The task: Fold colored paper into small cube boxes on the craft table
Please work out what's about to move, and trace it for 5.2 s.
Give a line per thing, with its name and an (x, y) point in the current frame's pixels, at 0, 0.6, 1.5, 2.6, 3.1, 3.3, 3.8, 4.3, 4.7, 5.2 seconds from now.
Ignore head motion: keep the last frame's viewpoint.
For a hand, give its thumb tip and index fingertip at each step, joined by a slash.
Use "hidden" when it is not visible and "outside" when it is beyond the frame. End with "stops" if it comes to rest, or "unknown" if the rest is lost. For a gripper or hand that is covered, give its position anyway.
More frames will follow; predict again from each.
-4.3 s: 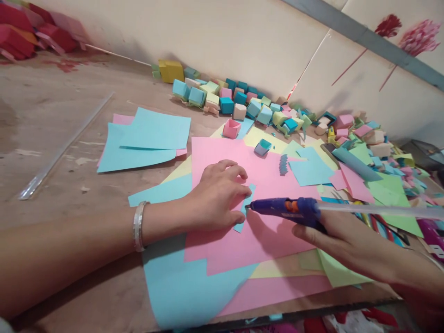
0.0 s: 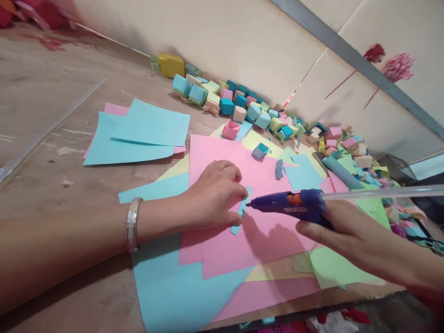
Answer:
dark blue glue gun: (284, 203) (285, 203) (285, 212) (283, 205) (398, 205) (387, 213) (371, 215) (373, 225) stops
light blue paper strip: (241, 211) (241, 211) (241, 211) (241, 211) (241, 211) (241, 211) (250, 192) (255, 186) (243, 169) (260, 177)
light blue open paper box: (261, 152) (261, 152) (261, 152) (261, 152) (261, 152) (261, 152) (261, 152) (264, 145) (290, 180) (278, 199)

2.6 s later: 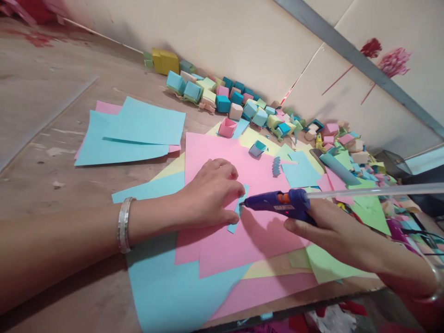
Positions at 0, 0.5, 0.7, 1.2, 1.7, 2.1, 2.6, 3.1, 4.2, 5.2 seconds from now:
dark blue glue gun: (281, 203) (394, 201) (383, 210) (368, 212) (371, 222) stops
light blue paper strip: (238, 209) (238, 209) (238, 209) (249, 191) (253, 185) (241, 168) (258, 175) (270, 193) (270, 200) (271, 203)
light blue open paper box: (257, 149) (257, 149) (257, 149) (257, 149) (262, 144) (288, 178) (276, 197) (299, 207) (286, 207) (285, 209)
right hand: (286, 222)/(291, 232) (408, 215)/(400, 198) (401, 226)/(394, 207) (379, 206)/(367, 189) (262, 148)/(264, 153) (288, 193)/(285, 190) (278, 209)/(269, 203) (286, 223)/(284, 213) (276, 223)/(273, 219) (277, 224)/(278, 225)

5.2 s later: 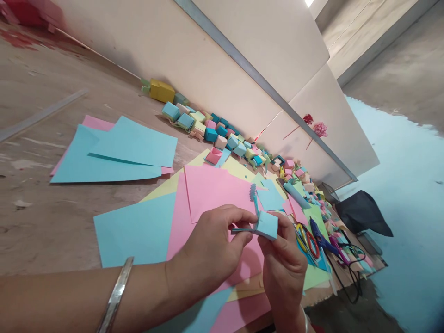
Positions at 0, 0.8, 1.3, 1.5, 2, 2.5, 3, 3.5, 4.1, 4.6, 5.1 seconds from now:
light blue paper strip: (255, 222) (261, 207) (263, 206) (263, 206) (262, 206) (256, 205) (250, 224) (243, 214) (242, 208) (243, 220) (242, 221)
light blue open paper box: (267, 226) (271, 228) (271, 229) (270, 228) (270, 228) (271, 219) (266, 228) (258, 208) (246, 202) (250, 208) (249, 209)
left hand: (249, 233)/(262, 225) (251, 232)/(262, 224) (248, 234)/(264, 221) (246, 236)/(265, 220) (252, 246)/(267, 223) (256, 237)/(259, 236) (246, 224)/(254, 224) (245, 219)/(256, 196) (242, 215)/(235, 199) (250, 216)/(240, 200) (249, 217)/(239, 200)
right hand: (261, 240)/(264, 238) (259, 239)/(264, 224) (259, 239)/(266, 224) (258, 240)/(265, 230) (259, 240)/(266, 226) (263, 229)/(259, 220) (256, 237)/(264, 218) (253, 217)/(251, 189) (241, 218)/(247, 193) (254, 219)/(255, 206) (251, 221)/(244, 225)

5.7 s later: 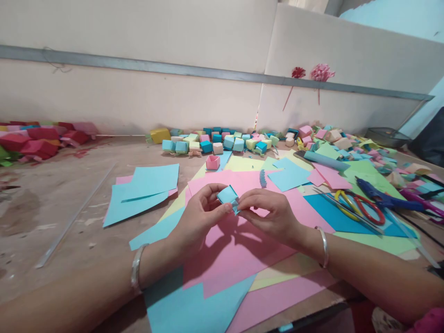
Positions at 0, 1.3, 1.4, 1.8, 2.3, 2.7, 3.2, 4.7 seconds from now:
light blue paper strip: (235, 207) (237, 204) (237, 205) (238, 203) (239, 196) (244, 199) (240, 206) (238, 222)
light blue open paper box: (228, 196) (229, 196) (229, 196) (227, 192) (235, 204) (237, 219) (240, 228) (236, 231)
left hand: (235, 202)/(230, 190) (238, 206)/(232, 190) (239, 207)/(232, 193) (232, 195)/(226, 183) (230, 186)/(238, 198) (231, 191)/(232, 189) (242, 215)/(238, 219) (231, 219)/(236, 226)
right hand: (242, 210)/(238, 213) (241, 208)/(249, 203) (242, 209)/(250, 204) (245, 202)/(246, 206) (249, 199)/(244, 201) (243, 205)/(242, 207) (242, 213)/(243, 211) (238, 222)/(239, 226)

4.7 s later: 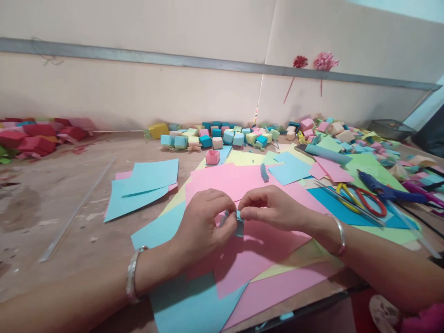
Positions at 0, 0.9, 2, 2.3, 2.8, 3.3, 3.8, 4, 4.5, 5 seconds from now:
light blue paper strip: (239, 216) (240, 217) (240, 219) (241, 217) (243, 213) (238, 193) (238, 207) (228, 209) stops
light blue open paper box: (236, 225) (238, 229) (236, 230) (237, 232) (240, 225) (226, 193) (233, 199) (237, 200) stops
left hand: (232, 213)/(236, 219) (232, 213)/(237, 221) (232, 216)/(239, 224) (232, 220)/(239, 228) (242, 210)/(244, 205) (230, 203)/(232, 193) (229, 207)/(233, 185) (227, 211)/(235, 190) (229, 206)/(236, 193) (227, 206)/(233, 190)
right hand: (239, 216)/(240, 219) (239, 219)/(243, 220) (242, 224)/(245, 225) (242, 222)/(244, 227) (247, 205)/(255, 215) (250, 187)/(244, 191) (251, 204)/(245, 205) (254, 205)/(250, 213) (249, 207)/(241, 211) (251, 208)/(244, 212)

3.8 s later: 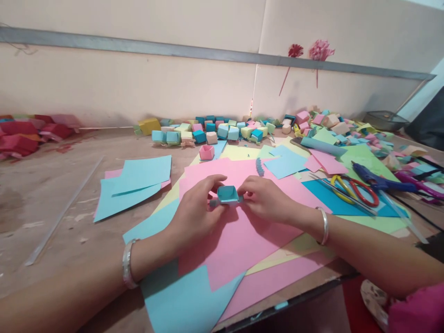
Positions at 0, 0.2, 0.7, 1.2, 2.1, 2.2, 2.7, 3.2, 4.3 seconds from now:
light blue paper strip: (232, 203) (223, 205) (223, 207) (223, 208) (228, 205) stops
small zigzag blue paper piece: (259, 166) (259, 166) (259, 166) (259, 166) (260, 166) (259, 166) (259, 159) (227, 202) (205, 173)
left hand: (223, 203)/(227, 180) (222, 207)/(229, 185) (223, 202)/(230, 188) (221, 202)/(227, 186) (203, 200)/(221, 181) (202, 198)/(219, 180) (232, 202)/(233, 186) (220, 207)/(234, 194) (204, 174)/(209, 180)
right hand: (245, 199)/(239, 200) (249, 200)/(245, 208) (244, 202)/(235, 207) (246, 203)/(239, 207) (266, 162)/(258, 162) (269, 160)/(262, 158) (263, 162)/(258, 165) (270, 188)/(263, 182) unknown

